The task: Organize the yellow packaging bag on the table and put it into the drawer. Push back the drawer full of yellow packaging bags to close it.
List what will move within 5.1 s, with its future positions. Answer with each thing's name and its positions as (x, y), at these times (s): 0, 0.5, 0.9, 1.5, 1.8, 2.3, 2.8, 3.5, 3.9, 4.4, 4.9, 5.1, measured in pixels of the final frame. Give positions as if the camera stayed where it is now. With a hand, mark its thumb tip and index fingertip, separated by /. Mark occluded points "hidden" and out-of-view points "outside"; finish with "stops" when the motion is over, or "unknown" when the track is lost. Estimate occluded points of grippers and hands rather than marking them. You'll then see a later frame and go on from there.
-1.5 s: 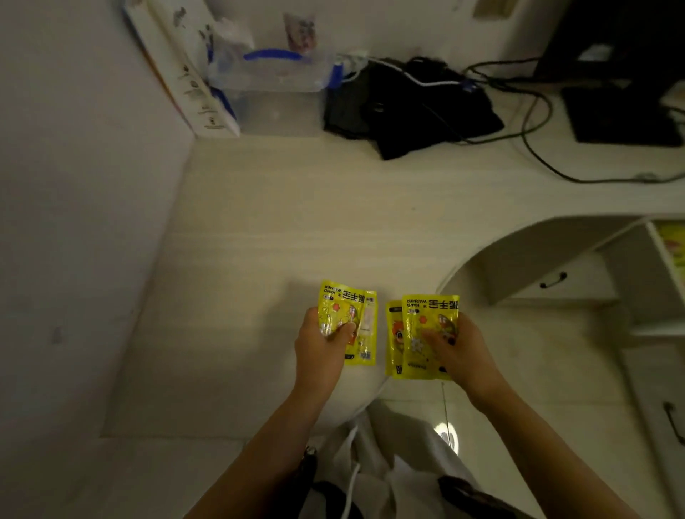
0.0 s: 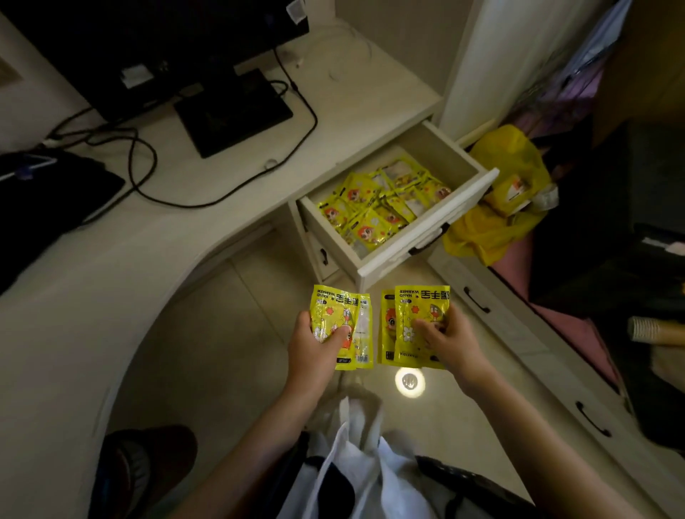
bunch of yellow snack packets: (341, 326) (370, 218) (399, 183) (379, 181) (376, 183) (382, 184) (382, 184) (382, 184) (382, 184) hidden hidden hidden
bunch of yellow snack packets: (415, 326) (438, 198) (452, 145) (403, 155) (402, 157) (407, 156) (407, 156) (407, 156) (407, 156) hidden hidden hidden
white drawer with black handle: (394, 203) (394, 203) (394, 203) (394, 203) (394, 203) (394, 203) (394, 203) (394, 205) (384, 193) (374, 180) (372, 174) (369, 170)
left hand: (346, 328)/(330, 322) (368, 232)/(353, 229) (392, 199)/(375, 205) (377, 194)/(360, 201) (374, 201)/(359, 203) (369, 215)/(359, 216) (385, 228)/(377, 225) (382, 249)/(383, 254) (370, 233)/(370, 240) (346, 206)/(347, 210) (335, 191)/(333, 186) (331, 189)/(330, 183)
right hand: (415, 320)/(419, 312) (434, 212)/(437, 203) (444, 165)/(443, 159) (399, 169)/(400, 163) (401, 171)/(399, 171) (416, 169)/(419, 174) (455, 167)/(449, 171) (467, 182)/(465, 190) (455, 179)/(452, 182) (432, 157)/(427, 158) (418, 141)/(412, 143) (413, 138)/(404, 140)

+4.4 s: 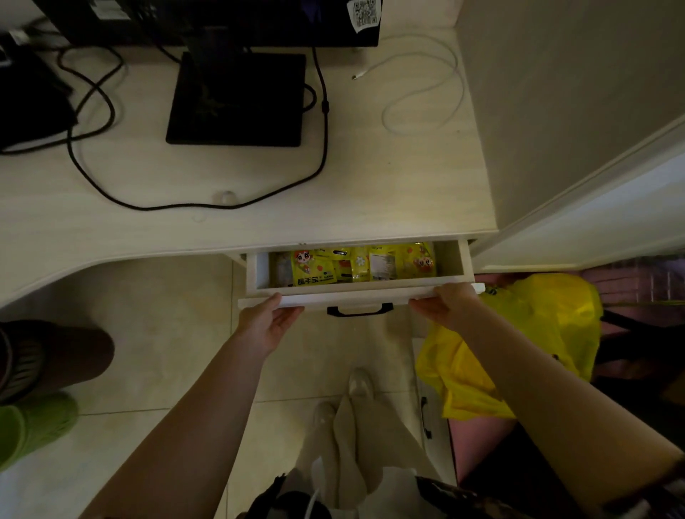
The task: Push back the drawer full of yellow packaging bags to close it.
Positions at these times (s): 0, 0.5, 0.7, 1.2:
left hand: (286, 296)/(287, 300) (288, 268)/(288, 262) (287, 262)/(289, 255) (284, 267)/(266, 256)
right hand: (434, 295)/(433, 286) (436, 261)/(431, 255) (432, 254)/(422, 246) (430, 252)/(422, 253)

